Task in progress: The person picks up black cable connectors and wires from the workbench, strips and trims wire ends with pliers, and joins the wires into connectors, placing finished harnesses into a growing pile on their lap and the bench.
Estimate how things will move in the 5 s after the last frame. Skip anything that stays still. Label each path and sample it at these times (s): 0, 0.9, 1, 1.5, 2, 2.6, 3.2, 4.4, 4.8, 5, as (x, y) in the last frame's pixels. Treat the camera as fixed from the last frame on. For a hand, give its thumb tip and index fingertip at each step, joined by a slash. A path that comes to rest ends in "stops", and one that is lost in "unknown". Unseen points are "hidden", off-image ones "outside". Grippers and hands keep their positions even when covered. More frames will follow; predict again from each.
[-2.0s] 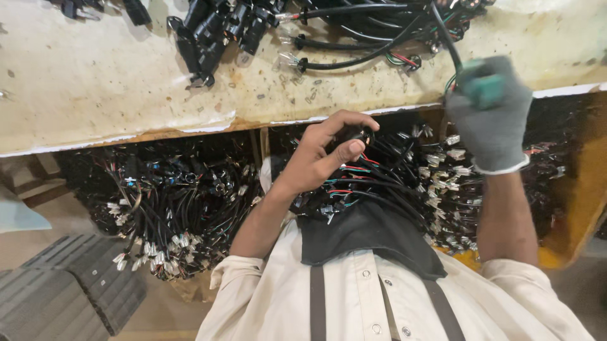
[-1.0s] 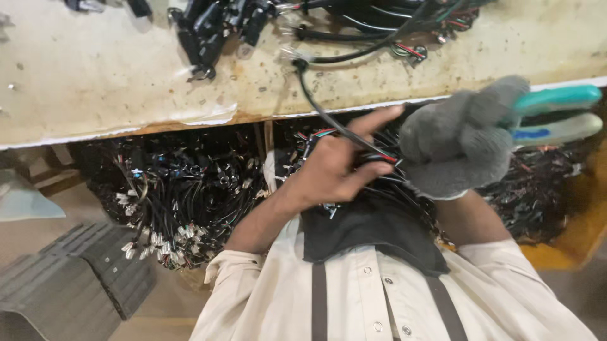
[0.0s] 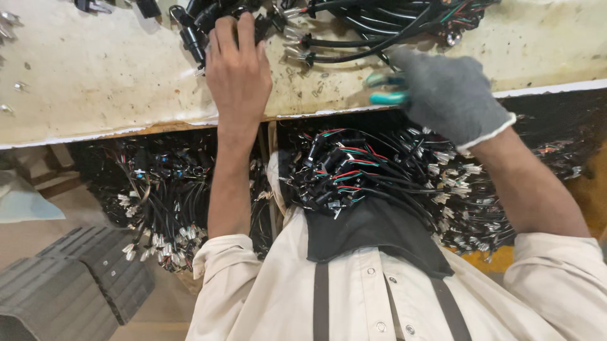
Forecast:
teal-handled pliers: (394, 90) (414, 134) (439, 150) (465, 75) (437, 21) (396, 69) (403, 69) (411, 143) (526, 181) (488, 81)
black cylindrical connector: (245, 24) (351, 147) (352, 146) (338, 163) (325, 182) hidden hidden hidden hidden hidden
black sleeved wire: (365, 40) (339, 77) (341, 82) (338, 102) (399, 202) hidden hidden hidden hidden hidden
black cylindrical connector: hidden hidden hidden hidden hidden hidden (231, 21) (350, 138) (346, 163) (374, 162)
black sleeved wire: hidden hidden hidden hidden hidden (388, 6) (386, 8) (329, 74) (305, 106) (349, 107)
left hand: (260, 47)/(250, 17) (363, 153)/(364, 129) (365, 156)/(365, 131) (359, 180)/(361, 132) (322, 201)/(345, 178) (228, 18)/(225, 3) (270, 38)/outside (362, 144)/(366, 122) (366, 177)/(369, 145) (373, 181)/(385, 139)
right hand: (405, 91)/(401, 60) (376, 153)/(379, 150) (389, 148)/(394, 146) (390, 92)/(398, 84) (450, 23)/(453, 14) (401, 72)/(409, 60) (398, 71)/(410, 54) (380, 142)/(388, 133) (399, 150)/(408, 137) (414, 103)/(424, 86)

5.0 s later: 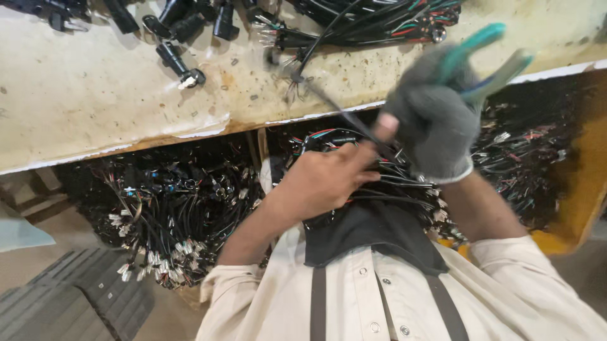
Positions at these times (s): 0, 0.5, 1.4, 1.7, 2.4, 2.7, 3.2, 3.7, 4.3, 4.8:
teal-handled pliers: (469, 74) (447, 71) (415, 68) (376, 193) (510, 93) (403, 47) (387, 100) (428, 64) (384, 179) (360, 191)
black cylindrical connector: hidden hidden (329, 119) (341, 146) (358, 157) hidden hidden hidden hidden hidden
black sleeved wire: hidden hidden (339, 48) (356, 84) (323, 92) hidden hidden hidden hidden hidden
black cylindrical connector: hidden hidden hidden hidden hidden hidden (199, 14) (341, 137) (352, 140) (350, 135)
black sleeved wire: hidden hidden hidden hidden hidden hidden (333, 67) (347, 48) (335, 75) (340, 73)
left hand: (366, 180)/(374, 138) (302, 147)/(292, 113) (328, 132)/(335, 99) (352, 150)/(359, 128) (367, 172)/(372, 122) (323, 140)/(317, 102) (220, 25)/outside (346, 140)/(357, 119) (361, 140)/(368, 125) (357, 133)/(367, 121)

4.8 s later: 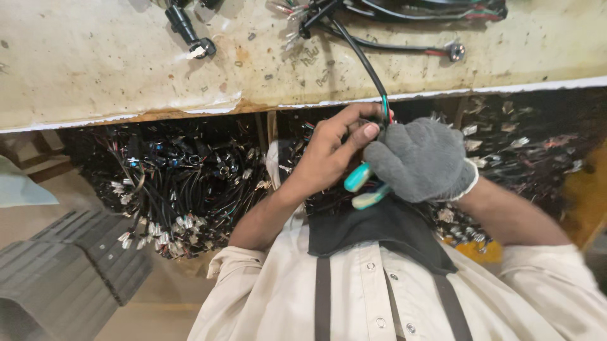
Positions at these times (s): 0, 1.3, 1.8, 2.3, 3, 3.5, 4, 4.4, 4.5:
teal-handled pliers: (368, 185) (446, 116) (374, 187) (395, 196) (436, 87) (403, 92) (403, 189) (400, 200) (446, 156)
black cylindrical connector: hidden (356, 123) (329, 148) (326, 199) (352, 127) (357, 130) (362, 137) (371, 136) (374, 137)
black sleeved wire: (389, 47) (389, 47) (389, 47) (389, 47) (370, 53) (370, 39) (341, 76) (347, 69) (350, 72)
left hand: (373, 126)/(385, 114) (359, 132)/(374, 103) (309, 146)/(333, 155) (324, 189)/(333, 202) (341, 139)/(355, 108) (348, 135)/(371, 118) (372, 142)/(384, 127) (381, 145)/(396, 129) (383, 145)/(393, 129)
right hand: (380, 153)/(381, 148) (435, 90)/(442, 80) (354, 152)/(359, 139) (334, 142)/(338, 141) (431, 84)/(439, 60) (424, 87)/(429, 73) (397, 162)/(392, 154) (400, 171)/(393, 166) (406, 153)/(408, 148)

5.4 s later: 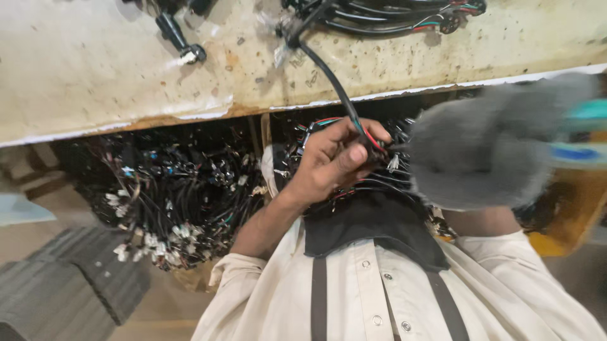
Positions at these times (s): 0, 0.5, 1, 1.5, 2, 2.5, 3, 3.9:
teal-handled pliers: (574, 134) (338, 19) (365, 61) (383, 88) (404, 77) (405, 80) (406, 80) (412, 146)
black cylindrical connector: (365, 150) (385, 195) hidden hidden hidden hidden hidden hidden
black sleeved wire: (332, 81) (369, 112) hidden hidden hidden hidden hidden hidden
black cylindrical connector: hidden hidden hidden hidden (229, 23) (303, 81) (313, 134) (344, 131)
black sleeved wire: hidden hidden hidden (326, 60) (331, 43) (344, 42) (334, 43) (294, 73)
left hand: (356, 152)/(376, 138) (395, 202)/(408, 147) (310, 158)/(318, 135) outside (238, 42)/(209, 23) (292, 59)/(287, 26) (317, 136)/(324, 124) (354, 138)/(359, 117)
right hand: (412, 138)/(418, 124) (334, 22)/(340, 5) unknown

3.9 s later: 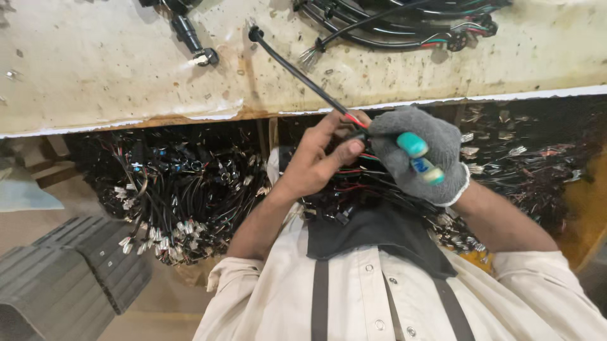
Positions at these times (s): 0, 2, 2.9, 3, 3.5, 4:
teal-handled pliers: (418, 157) (426, 100) (453, 83) (449, 183) (536, 174) (392, 4)
black cylindrical connector: hidden outside (360, 142) (361, 148) (353, 161) hidden
black sleeved wire: hidden (347, 64) (359, 52) (370, 68) (354, 79) hidden
left hand: (361, 145)/(366, 125) outside (360, 156)/(375, 132) (365, 155)/(378, 133) (368, 173)/(372, 145) (367, 196)/(391, 163)
right hand: (378, 145)/(375, 129) (427, 99)/(436, 82) (409, 94)/(421, 83) (391, 142)/(396, 131) (403, 151)/(401, 139) (370, 6)/outside

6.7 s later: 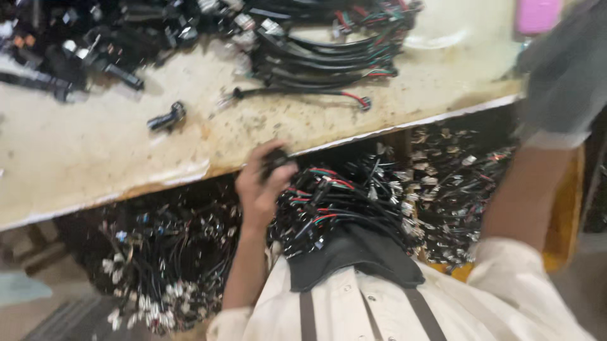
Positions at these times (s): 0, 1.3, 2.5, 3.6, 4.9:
teal-handled pliers: hidden (368, 181) (495, 181) (354, 128) (449, 127)
black cylindrical connector: (167, 118) (167, 118) (167, 118) (187, 129) (310, 197)
black cylindrical connector with key: (275, 161) (310, 183) (309, 183) hidden hidden
black sleeved wire: (299, 92) (299, 92) (270, 128) hidden hidden
black sleeved wire: hidden hidden hidden (301, 97) (299, 127)
left hand: (286, 170)/(279, 145) (331, 189)/(325, 156) (324, 189)/(328, 170) (200, 129)/(180, 119) (330, 205)/(322, 159)

